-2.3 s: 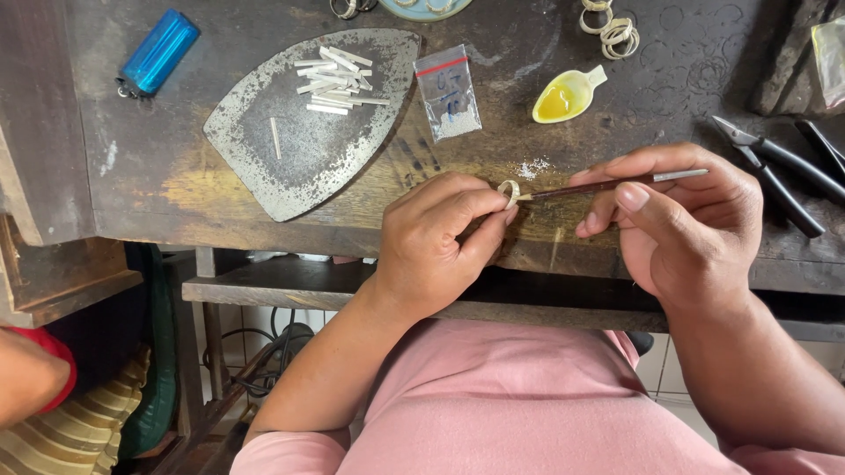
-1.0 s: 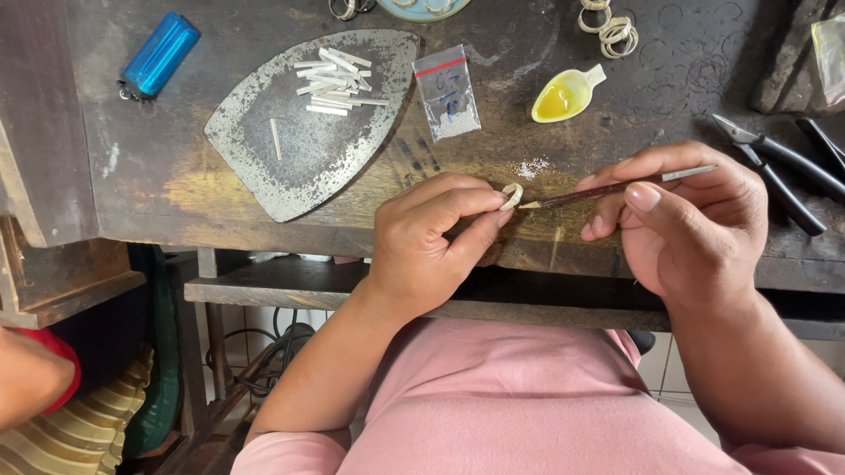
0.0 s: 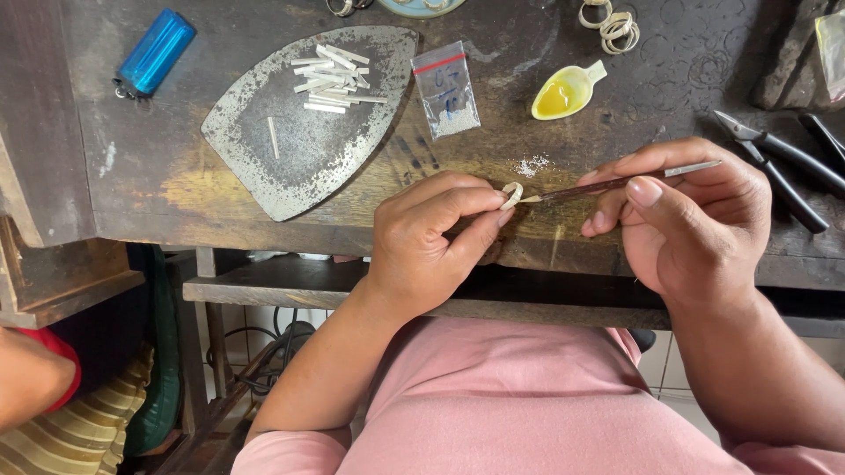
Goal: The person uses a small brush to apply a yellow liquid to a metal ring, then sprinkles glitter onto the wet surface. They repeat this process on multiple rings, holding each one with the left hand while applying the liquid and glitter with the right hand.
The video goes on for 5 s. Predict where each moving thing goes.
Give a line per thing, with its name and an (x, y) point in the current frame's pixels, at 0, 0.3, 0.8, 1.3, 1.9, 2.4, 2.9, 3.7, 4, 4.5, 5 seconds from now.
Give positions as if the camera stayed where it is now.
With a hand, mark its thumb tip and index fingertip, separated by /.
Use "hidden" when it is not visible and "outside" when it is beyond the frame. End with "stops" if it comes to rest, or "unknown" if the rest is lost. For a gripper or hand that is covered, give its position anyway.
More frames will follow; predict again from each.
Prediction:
silver ring: (511, 195) (511, 195) (510, 195) (503, 197) (568, 25) (522, 33) (532, 31) (568, 73) stops
thin brown paintbrush: (621, 182) (616, 185) (625, 179) (638, 178) outside outside (657, 17) (624, 29) (622, 28) (615, 36) (604, 38)
left hand: (510, 205)/(500, 204) (508, 205)/(500, 207) (510, 207)/(500, 207) (500, 209)/(493, 211) (574, 53)/(561, 61) (537, 59)/(519, 61) (538, 62)/(528, 53) (569, 92)/(572, 69) (575, 94)/(568, 75) (575, 94)/(563, 85) (580, 93)/(571, 68)
right hand: (631, 187)/(617, 181) (625, 192)/(614, 178) (640, 183)/(624, 182) (655, 177)/(633, 172) outside outside (610, 55)/(612, 11) (588, 80)/(578, 28) (586, 82)/(579, 27) (582, 80)/(570, 31) (579, 80)/(566, 33)

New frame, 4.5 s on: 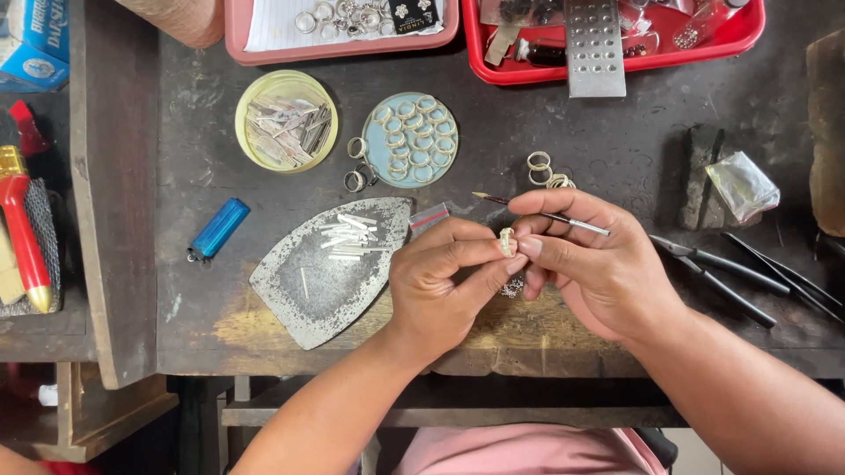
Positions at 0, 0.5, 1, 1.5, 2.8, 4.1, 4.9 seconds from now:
silver ring: (507, 243) (509, 241) (506, 236) (493, 235) (498, 287) stops
thin brown paintbrush: (543, 214) (535, 215) (582, 208) (580, 204) (602, 220) (591, 275) (581, 278)
left hand: (519, 258)/(508, 255) (522, 259)/(509, 247) (505, 248)/(507, 243) (487, 242)/(487, 233) (487, 286)/(490, 282) stops
right hand: (524, 245)/(512, 209) (522, 244)/(509, 210) (555, 230)/(549, 197) (558, 228)/(550, 199) (589, 217)/(592, 217) (591, 279)/(587, 272) (575, 282)/(573, 273)

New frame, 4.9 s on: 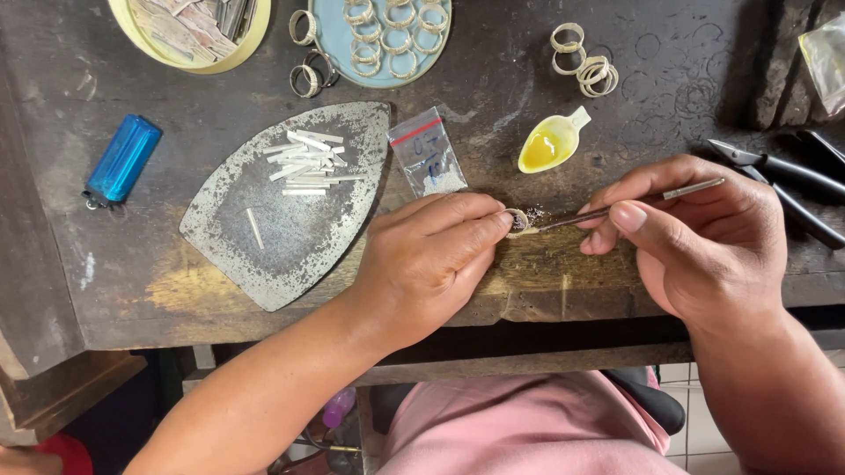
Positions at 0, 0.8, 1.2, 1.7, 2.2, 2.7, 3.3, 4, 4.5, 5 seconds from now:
silver ring: (515, 222) (518, 216) (511, 211) (502, 211) stops
thin brown paintbrush: (623, 207) (654, 142) (648, 141) (651, 224) (614, 249) (611, 252) (611, 259) (611, 259) (609, 264) (662, 186)
left hand: (498, 225)/(508, 224) (508, 228)/(511, 220) (502, 224)/(504, 216) (482, 223)/(494, 223) (479, 223)/(494, 225) (475, 223)/(489, 228) (482, 224)/(492, 226) (480, 225)/(490, 226) (486, 224)/(490, 226) (501, 221)/(497, 227)
right hand: (616, 213)/(611, 201) (639, 139)/(645, 138) (634, 134)/(636, 133) (630, 228)/(636, 208) (597, 238)/(604, 235) (593, 240)/(600, 237) (595, 248)/(600, 244) (597, 250)/(600, 240) (592, 253)/(596, 244) (653, 194)/(658, 175)

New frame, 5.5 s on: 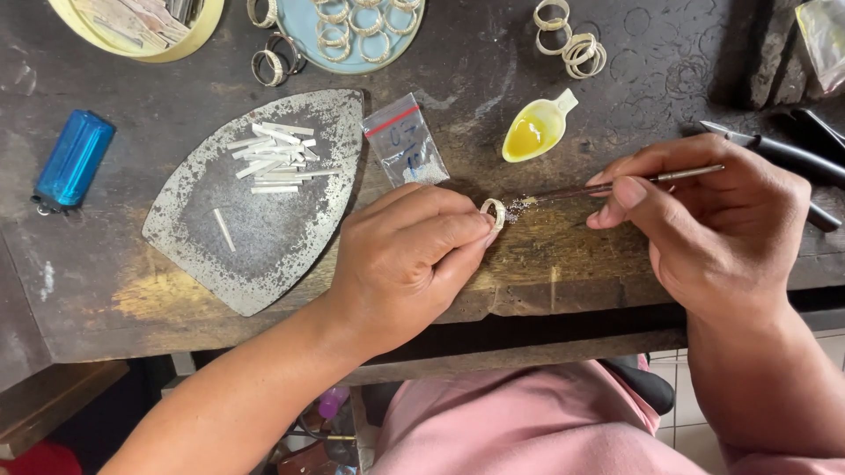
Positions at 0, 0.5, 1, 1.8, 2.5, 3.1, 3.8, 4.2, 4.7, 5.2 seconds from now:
right hand: (617, 183)/(629, 178) (631, 179)/(640, 172) (634, 192)/(627, 185) (625, 193)/(625, 183) (625, 193)/(626, 188) (627, 193)/(628, 190) (634, 196)/(638, 194) (622, 200)/(625, 191) stops

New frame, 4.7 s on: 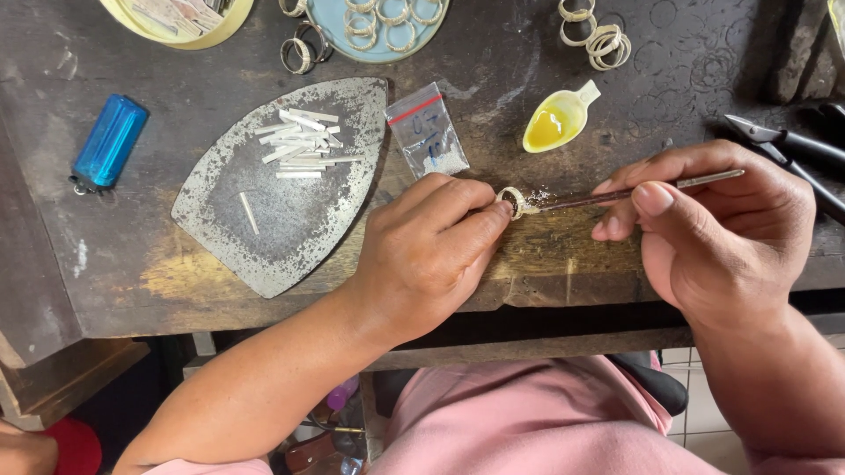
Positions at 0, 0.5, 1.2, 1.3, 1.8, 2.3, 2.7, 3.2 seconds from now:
right hand: (638, 192)/(640, 184) (640, 192)/(644, 184) (634, 173)/(650, 175) (629, 172)/(646, 172) (629, 170)/(643, 171) (656, 179)/(652, 171) (633, 187)/(632, 174) (629, 193)/(634, 172)

